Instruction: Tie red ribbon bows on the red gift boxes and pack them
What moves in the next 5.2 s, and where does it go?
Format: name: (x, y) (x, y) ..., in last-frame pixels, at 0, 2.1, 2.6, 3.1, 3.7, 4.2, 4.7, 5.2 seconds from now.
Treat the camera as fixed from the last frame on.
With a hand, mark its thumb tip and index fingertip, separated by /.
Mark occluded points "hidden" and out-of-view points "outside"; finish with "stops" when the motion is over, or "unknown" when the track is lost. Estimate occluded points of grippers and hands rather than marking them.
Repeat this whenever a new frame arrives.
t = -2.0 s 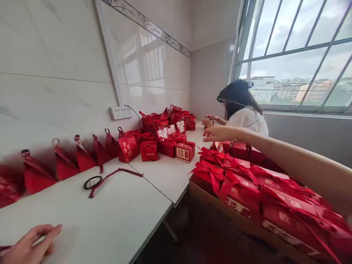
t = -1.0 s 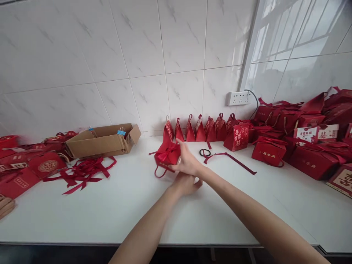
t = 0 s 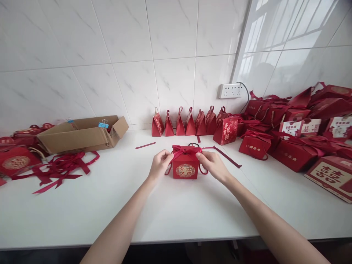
red gift box with gold emblem and cord handles: (185, 164) (190, 168) (190, 166) (194, 164) (187, 162) (184, 185) (184, 205) (189, 210)
red satin ribbon: (185, 151) (189, 154) (188, 152) (192, 151) (189, 148) (183, 166) (182, 132) (181, 131)
left hand: (173, 154)/(169, 161) (174, 155)/(171, 161) (168, 152)/(164, 157) (162, 148)/(158, 154) (133, 139)/(129, 144) (123, 135)/(119, 141) (182, 97)/(178, 98) (180, 88)/(179, 80)

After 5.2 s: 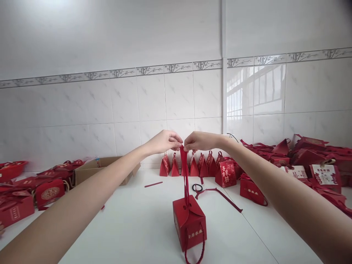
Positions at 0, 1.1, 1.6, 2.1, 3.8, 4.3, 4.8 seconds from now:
red gift box with gold emblem and cord handles: (189, 223) (188, 227) (191, 230) (188, 229) (195, 235) (198, 241) (200, 247)
red satin ribbon: (185, 170) (171, 243) (168, 240) (185, 212) (200, 222) (202, 228) (204, 235)
left hand: (184, 148)/(183, 145) (190, 208)/(186, 210) (186, 208)/(184, 210) (184, 212)/(184, 206) (198, 231)/(191, 230) unknown
right hand: (185, 150)/(191, 154) (192, 205)/(190, 209) (192, 209)/(193, 211) (190, 211)/(189, 213) unknown

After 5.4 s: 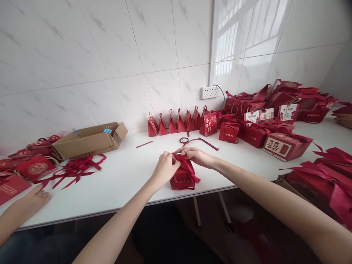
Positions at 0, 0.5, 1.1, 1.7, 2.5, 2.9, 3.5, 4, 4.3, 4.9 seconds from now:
red satin ribbon: (183, 161) (178, 145) (184, 137) (178, 125) (168, 125) (167, 123) (163, 123) (163, 127) (170, 135) (171, 140)
left hand: (176, 160)/(175, 164) (172, 145)/(174, 151) (167, 126)/(165, 130) (170, 116)/(165, 120) (162, 112)/(160, 116) (168, 111)/(167, 116) (166, 113)/(166, 121) (164, 111)/(167, 118) (171, 120)/(174, 126) (169, 126)/(173, 130)
right hand: (186, 157)/(185, 159) (179, 140)/(178, 145) (192, 115)/(192, 121) (180, 124)/(181, 129) (167, 112)/(170, 116) (168, 118)/(167, 121) (168, 117)/(175, 120) (170, 129)/(170, 133) (169, 133)/(173, 126) (171, 129)/(164, 127)

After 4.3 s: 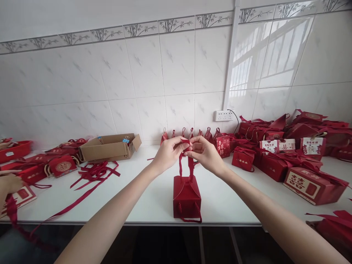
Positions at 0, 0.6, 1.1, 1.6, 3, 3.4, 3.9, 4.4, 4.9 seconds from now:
red satin ribbon: (186, 155) (186, 160) (187, 176) (187, 183) (189, 186) stops
left hand: (189, 142)/(191, 148) (186, 147)/(190, 151) (157, 170)/(156, 175) (177, 187)/(174, 196) (172, 182)/(172, 193) (177, 187)/(172, 195) (176, 183)/(169, 192) (178, 184)/(169, 190) (177, 186)/(168, 190)
right hand: (185, 153)/(189, 147) (187, 150)/(180, 147) (225, 167)/(225, 166) (195, 179)/(198, 188) (207, 179)/(205, 186) (198, 182)/(205, 195) (198, 181)/(203, 189) (196, 182)/(201, 188) (198, 186)/(205, 190)

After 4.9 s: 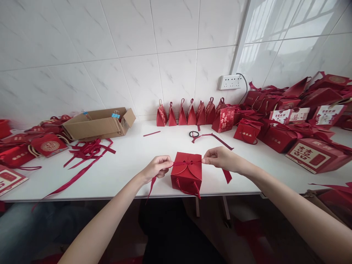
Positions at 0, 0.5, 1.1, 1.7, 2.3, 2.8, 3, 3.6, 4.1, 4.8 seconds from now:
red gift box with gold emblem and cord handles: (187, 174) (181, 169) (193, 182) (193, 185) (192, 185) (193, 185) (194, 185) (194, 183) (194, 183) (196, 181)
red satin ribbon: (188, 163) (182, 161) (190, 166) (186, 166) (189, 165) (189, 163) (189, 164) (193, 164) (194, 163) (196, 170)
left hand: (175, 163)/(165, 167) (170, 155)/(167, 162) (178, 174)/(172, 184) (178, 173)/(178, 174) (190, 155)/(191, 161) (188, 164)/(188, 166) (191, 168)/(191, 171) (192, 160)/(196, 169) (188, 160)/(192, 169) (180, 171)/(181, 175)
right hand: (199, 162)/(206, 165) (203, 166)/(209, 173) (193, 158)/(193, 161) (188, 163)/(189, 160) (190, 166)/(188, 169) (191, 162)/(191, 164) (194, 163)/(194, 166) (199, 160)/(199, 160) (202, 165)/(199, 168) (217, 170)/(209, 173)

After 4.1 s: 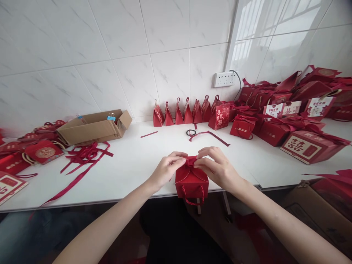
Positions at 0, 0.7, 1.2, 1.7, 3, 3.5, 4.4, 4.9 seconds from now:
red satin ribbon: (191, 161) (194, 168) (193, 169) (191, 169) (191, 168) (190, 168) (192, 163) (191, 166)
left hand: (184, 159)/(189, 167) (178, 170)/(179, 173) (176, 170)/(176, 174) (181, 171)/(177, 179) (178, 168)/(171, 180) (175, 164)/(171, 171) (192, 166)/(189, 171) (176, 165)/(173, 160)
right hand: (199, 162)/(196, 166) (214, 166)/(206, 170) (214, 169)/(210, 170) (182, 166)/(181, 170) (203, 163)/(210, 174) (209, 158)/(207, 170) (193, 146)/(198, 152) (206, 159)/(216, 173)

